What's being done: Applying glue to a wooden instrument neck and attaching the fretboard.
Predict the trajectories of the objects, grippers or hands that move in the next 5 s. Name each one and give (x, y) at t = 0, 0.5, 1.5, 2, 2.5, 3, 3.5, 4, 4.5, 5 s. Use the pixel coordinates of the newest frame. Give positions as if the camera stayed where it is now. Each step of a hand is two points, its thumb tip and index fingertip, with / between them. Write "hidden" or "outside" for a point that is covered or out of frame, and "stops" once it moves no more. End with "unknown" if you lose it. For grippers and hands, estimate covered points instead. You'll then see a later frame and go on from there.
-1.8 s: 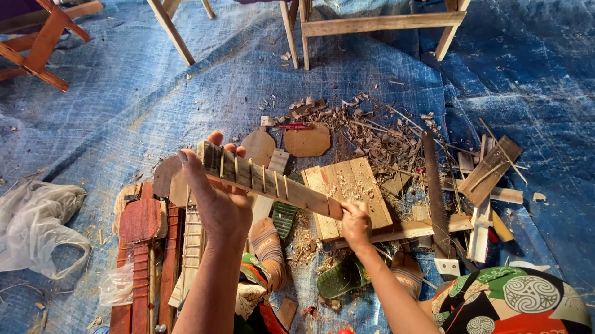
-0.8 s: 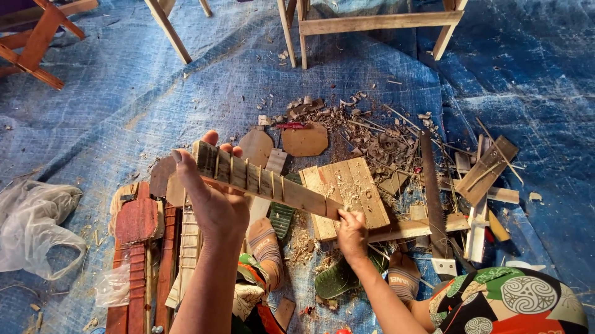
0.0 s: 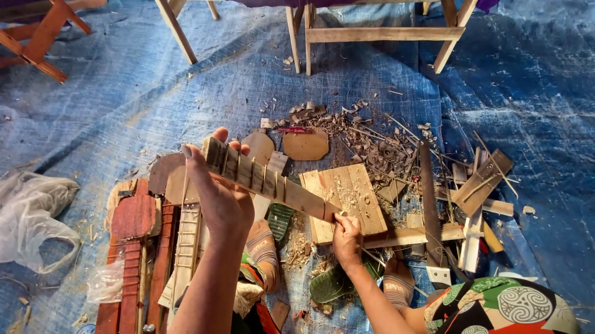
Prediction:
dark red sandpaper piece: (338, 215) (344, 222) (349, 221) (312, 199) (303, 188) (309, 188) (304, 190) (302, 195) (306, 202) (301, 201)
left hand: (184, 151)/(221, 129) (181, 149)/(219, 127) (179, 152)/(218, 129) (185, 155)/(226, 131) (200, 158)/(238, 129) (193, 155)/(233, 130) (195, 155)/(235, 131) (193, 155)/(234, 130) stops
right hand: (339, 221)/(335, 216) (343, 224)/(340, 220) (349, 222)/(349, 219) (314, 207)/(305, 197) (310, 204)/(303, 192) (312, 201)/(306, 188) (309, 205)/(302, 192) (305, 210)/(299, 201) (306, 215)/(302, 207) (301, 214)/(296, 207)

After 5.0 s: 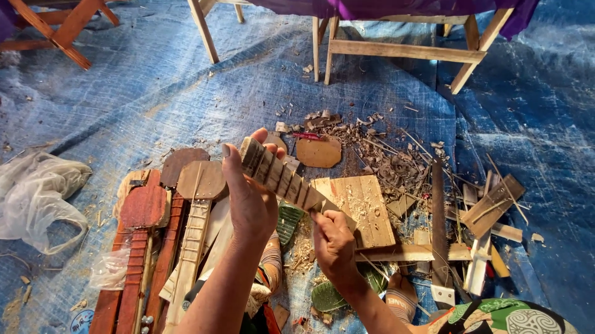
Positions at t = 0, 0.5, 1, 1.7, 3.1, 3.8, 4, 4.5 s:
fretted wooden instrument neck: (292, 186) (289, 187) (292, 187) (292, 189) (304, 179) (296, 175) (296, 174) (302, 177)
dark red sandpaper piece: (317, 210) (321, 213) (327, 209) (330, 200) (348, 210) (333, 204) (331, 203) (367, 232)
left hand: (227, 155)/(265, 134) (224, 152)/(262, 133) (227, 153)/(266, 133) (224, 150)/(265, 131) (269, 160)/(280, 135) (255, 148)/(249, 148) (255, 139)/(246, 147) (258, 142)/(247, 147)
right hand: (316, 223)/(312, 215) (318, 222)/(316, 220) (325, 218)/(320, 211) (331, 212)/(324, 199) (350, 222)/(351, 211) (327, 211)/(328, 201) (325, 212)/(326, 199) (368, 220)/(372, 223)

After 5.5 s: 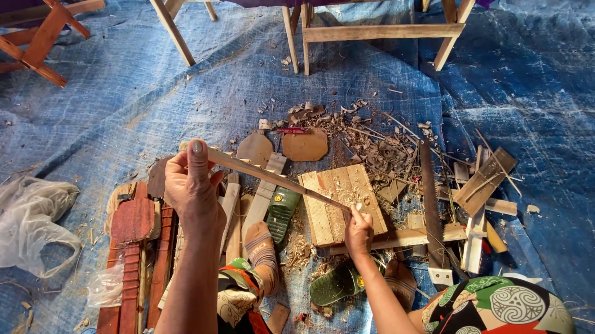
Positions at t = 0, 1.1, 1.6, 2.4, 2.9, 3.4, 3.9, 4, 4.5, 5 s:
fretted wooden instrument neck: (270, 176) (269, 175) (269, 174) (267, 172) (277, 181) (279, 184) stops
dark red sandpaper piece: (351, 213) (351, 213) (352, 215) (341, 203) (358, 215) (330, 193) (326, 198) (331, 202) (332, 202) (346, 197)
left hand: (197, 139)/(197, 152) (196, 138)/(195, 152) (197, 135)/(196, 149) (198, 134)/(197, 147) (188, 151)/(207, 136) (201, 156)/(232, 146) (203, 158)/(234, 152) (202, 158)/(233, 153) (203, 160)/(235, 156) (195, 156)/(228, 147)
right hand: (351, 215)/(348, 203) (351, 215)/(350, 206) (353, 216)/(351, 206) (338, 210)/(338, 200) (361, 210)/(365, 212) (331, 211)/(328, 200) (322, 213)/(319, 204) (332, 216)/(327, 205) (331, 218)/(327, 208) (342, 210)/(337, 201)

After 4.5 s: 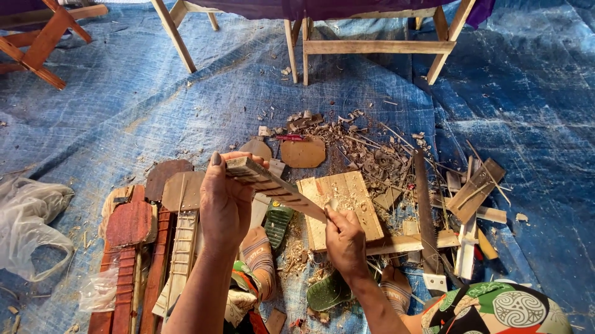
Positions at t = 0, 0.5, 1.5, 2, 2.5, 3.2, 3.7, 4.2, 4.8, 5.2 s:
fretted wooden instrument neck: (282, 190) (280, 188) (281, 188) (281, 185) (280, 183) (282, 185) (281, 187) (291, 189) (286, 207) (265, 217)
dark red sandpaper piece: (331, 205) (344, 200) (358, 224) (357, 220) (351, 216) (360, 219) (356, 216) (374, 199) (322, 174) (266, 167)
left hand: (213, 160)/(244, 157) (204, 156)/(235, 149) (200, 152)/(228, 146) (200, 153)/(225, 145) (200, 152)/(222, 145) (198, 152)/(225, 143) (193, 155)/(221, 147) (224, 166)/(219, 140) (239, 155)/(271, 151) (224, 162)/(255, 157)
right hand: (330, 220)/(325, 211) (341, 212)/(336, 204) (353, 228)/(353, 219) (354, 226)/(352, 220) (348, 226)/(346, 213) (356, 225)/(354, 216) (352, 225)/(348, 215) (370, 208)/(364, 213) (324, 206)/(317, 189) (278, 189)/(259, 176)

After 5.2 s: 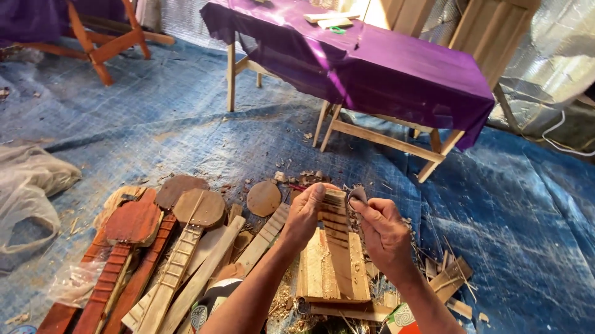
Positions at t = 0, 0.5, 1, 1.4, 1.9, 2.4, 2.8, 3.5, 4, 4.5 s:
fretted wooden instrument neck: (337, 236) (334, 234) (335, 231) (335, 232) (335, 232) (334, 231) (335, 232) (338, 230) (340, 229) (344, 224)
dark red sandpaper piece: (357, 197) (352, 202) (351, 204) (352, 209) (351, 215) (351, 222) (351, 223) (355, 239) (354, 274) (348, 263)
right hand: (359, 215)/(351, 201) (357, 222)/(349, 208) (354, 221)/(349, 214) (355, 228)/(349, 218) (354, 231)/(348, 223) (355, 239)/(349, 231) (356, 238)/(351, 231) (358, 239)/(357, 238) (351, 254)/(355, 225) (339, 241)/(343, 224)

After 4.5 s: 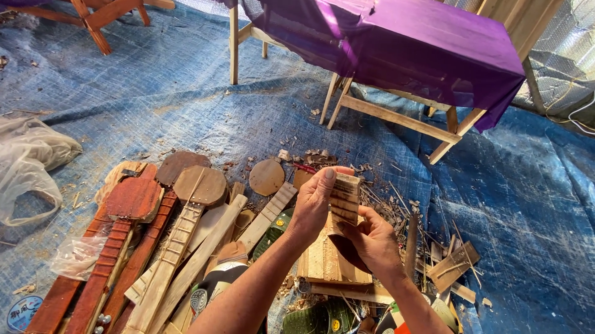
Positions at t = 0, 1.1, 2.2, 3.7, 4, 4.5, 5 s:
fretted wooden instrument neck: (345, 212) (357, 206) (371, 201) (371, 198) (372, 197) (372, 197) (369, 219)
dark red sandpaper piece: (349, 251) (360, 246) (373, 244) (376, 239) (373, 240) (373, 241) (425, 246)
left hand: (330, 173)/(352, 174) (352, 217)/(354, 211) (363, 212)/(367, 178) (366, 208)/(368, 176) (368, 207)/(369, 175) (367, 208)/(370, 179) (374, 200)/(378, 184)
right hand: (340, 229)/(344, 210) (351, 220)/(354, 216) (359, 216)/(366, 216) (373, 212)/(372, 199) (372, 217)/(375, 203) (370, 215)/(374, 204) (431, 213)/(428, 207)

